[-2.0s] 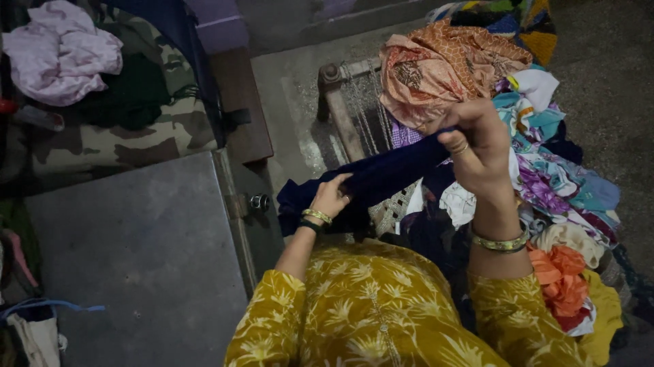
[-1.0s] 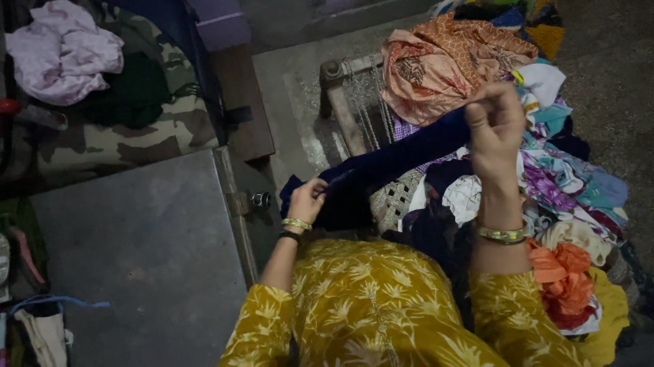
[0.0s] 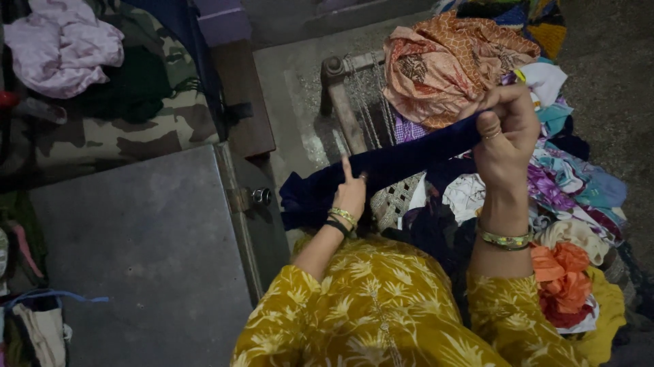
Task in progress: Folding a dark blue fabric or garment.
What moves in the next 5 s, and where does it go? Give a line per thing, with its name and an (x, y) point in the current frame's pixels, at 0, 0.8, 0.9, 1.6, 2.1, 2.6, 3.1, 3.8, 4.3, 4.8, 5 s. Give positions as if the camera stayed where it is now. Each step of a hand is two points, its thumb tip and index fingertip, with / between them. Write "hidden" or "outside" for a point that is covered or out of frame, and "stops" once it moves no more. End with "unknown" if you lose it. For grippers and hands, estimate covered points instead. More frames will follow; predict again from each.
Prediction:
dark blue fabric: (380, 169) (386, 175) (387, 175) (386, 184) (386, 167) (381, 169) (381, 169) (392, 166) (382, 165) (378, 168) (390, 162)
left hand: (358, 188)/(368, 171) (328, 189)/(336, 180) (336, 201)/(340, 198) (409, 154)/(421, 133) (366, 168)/(370, 154) (324, 186)/(324, 177) (327, 196)/(329, 183) (323, 193)/(316, 177) (321, 193)/(323, 189) (334, 201)/(334, 193) (325, 198)/(325, 192)
right hand: (490, 118)/(487, 110) (512, 128)/(513, 119) (508, 130)/(509, 122) (462, 137)/(466, 125) (464, 117)/(470, 110) (500, 109)/(500, 102) (503, 103)/(504, 93) (524, 101)/(524, 88) (504, 97)/(506, 87) (497, 98)/(496, 89) (527, 91)/(523, 83)

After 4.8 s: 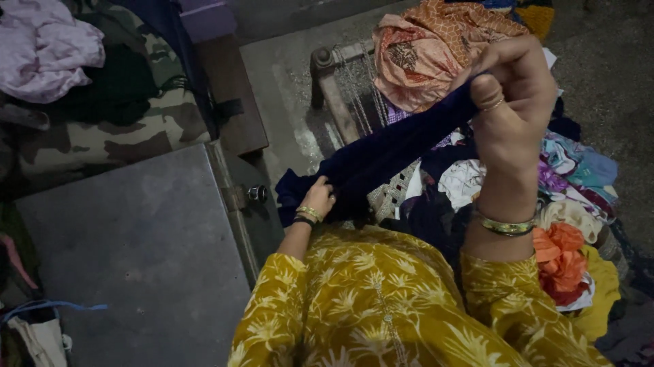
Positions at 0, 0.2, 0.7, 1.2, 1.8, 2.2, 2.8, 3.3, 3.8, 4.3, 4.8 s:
dark blue fabric: (373, 161) (385, 155) (375, 146) (351, 139) (333, 127) (339, 147) (351, 192) (356, 198) (370, 196) (372, 197) (373, 191)
left hand: (332, 197)/(331, 189) (323, 194)/(322, 188) (254, 171)/(252, 166) (202, 123)/(200, 126) (106, 71)/(112, 81) (130, 125)/(130, 129) (352, 159)/(347, 154) (355, 167)/(351, 161) (360, 174)/(364, 162) (367, 180)/(369, 166) (345, 183)/(349, 168)
right hand: (485, 84)/(485, 75) (516, 75)/(514, 66) (559, 38)/(553, 52) (600, 67)/(590, 70) (599, 59)/(586, 68) (595, 78)/(593, 75) (344, 163)/(338, 132) (350, 171)/(354, 161) (372, 169)/(373, 159) (376, 171)/(376, 162) (389, 168)/(391, 156)

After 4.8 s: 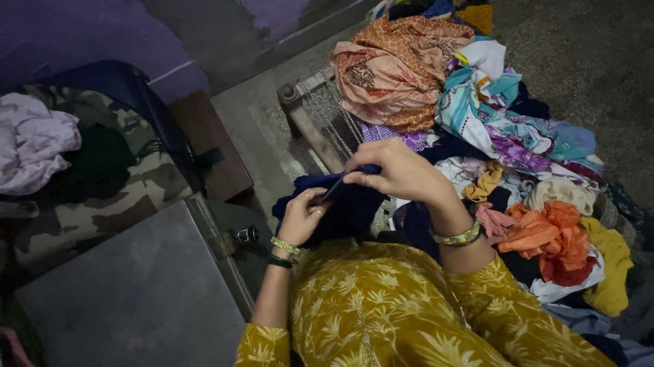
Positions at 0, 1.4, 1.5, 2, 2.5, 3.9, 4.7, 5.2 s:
dark blue fabric: (347, 209) (352, 211) (352, 211) (350, 204) (349, 199) (365, 196) (380, 184) (325, 168)
left hand: (324, 207)/(325, 192) (330, 215)/(329, 191) (334, 215)/(328, 186) (325, 217)/(319, 187) (325, 213)/(322, 197) (318, 215)/(318, 210) (301, 217)/(298, 213) (178, 156)/(176, 156)
right hand: (349, 185)/(350, 174) (353, 189)/(356, 176) (353, 190)/(355, 177) (369, 186)/(370, 174) (375, 173)/(375, 162) (406, 167)/(408, 155) (455, 121)/(462, 116) (456, 93)/(460, 92)

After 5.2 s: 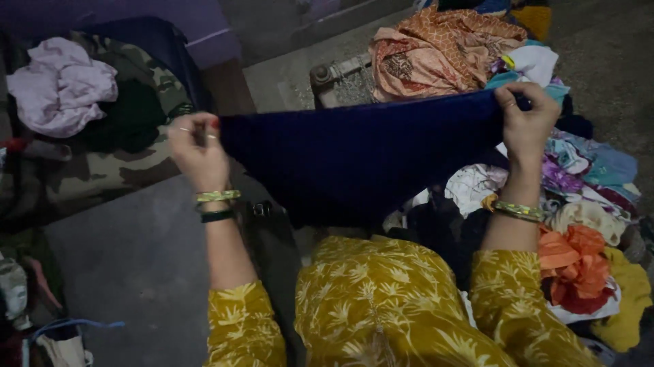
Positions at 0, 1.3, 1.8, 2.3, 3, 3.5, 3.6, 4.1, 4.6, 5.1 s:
dark blue fabric: (353, 153) (340, 203) (354, 196) (389, 155) (397, 156) (396, 159) (401, 157) (408, 152) (401, 154) (416, 151)
left hand: (211, 120)/(210, 120) (354, 170)/(352, 169) (350, 162)/(349, 162) (312, 187)/(306, 179) (297, 174)/(292, 170) (299, 180)/(289, 171) (296, 177)/(289, 167) (340, 195)/(337, 182) (349, 195)/(350, 190) (358, 221)/(352, 205)
right hand: (499, 94)/(504, 92) (349, 150)/(342, 146) (367, 168)/(388, 161) (495, 91)/(508, 106) (530, 82)/(536, 103) (530, 87)/(535, 104) (533, 85)/(537, 103) (520, 83)/(529, 107) (496, 91)/(504, 121) (530, 81)/(536, 110)

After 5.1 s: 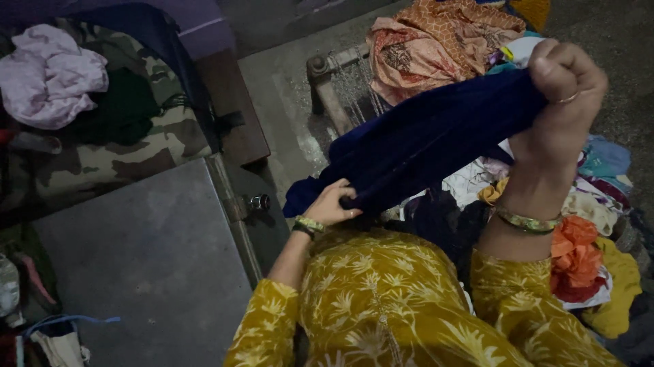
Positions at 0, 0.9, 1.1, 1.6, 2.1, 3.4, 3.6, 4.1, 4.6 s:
dark blue fabric: (419, 141) (388, 147) (361, 141) (346, 140) (358, 167) (404, 145) (404, 142) (428, 133) (447, 126)
left hand: (358, 212)/(352, 196) (235, 158)/(239, 154) (165, 116)/(173, 127) (72, 148)/(87, 142) (344, 159)/(343, 157) (291, 164)/(289, 160) (285, 152)/(286, 158) (292, 159)/(288, 143) (284, 168)/(283, 160)
right hand: (542, 67)/(546, 98) (558, 52)/(555, 77) (575, 45)/(568, 73) (584, 36)/(575, 56) (367, 128)/(379, 134) (550, 60)/(553, 53) (556, 66)/(563, 51) (598, 67)/(581, 66) (592, 80)/(588, 59)

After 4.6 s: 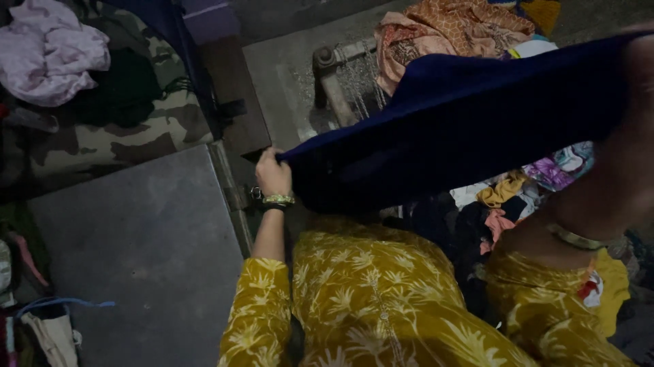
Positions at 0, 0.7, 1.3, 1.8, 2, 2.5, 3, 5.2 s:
dark blue fabric: (450, 124) (441, 118) (442, 118) (439, 118) (393, 118) (352, 115) (365, 145) (454, 115)
left hand: (280, 160)/(280, 153) (342, 176)/(342, 167) (366, 163)/(353, 152) (272, 149)/(271, 144) (195, 129)/(194, 121) (73, 122)/(72, 119) (335, 155)/(336, 149) (255, 187)/(257, 180)
right hand: (603, 84)/(600, 62) (580, 56)/(585, 38) (576, 58)/(578, 48) (631, 40)/(611, 38) (595, 45)/(596, 33) (610, 27)/(604, 19) (374, 107)/(374, 87) unknown

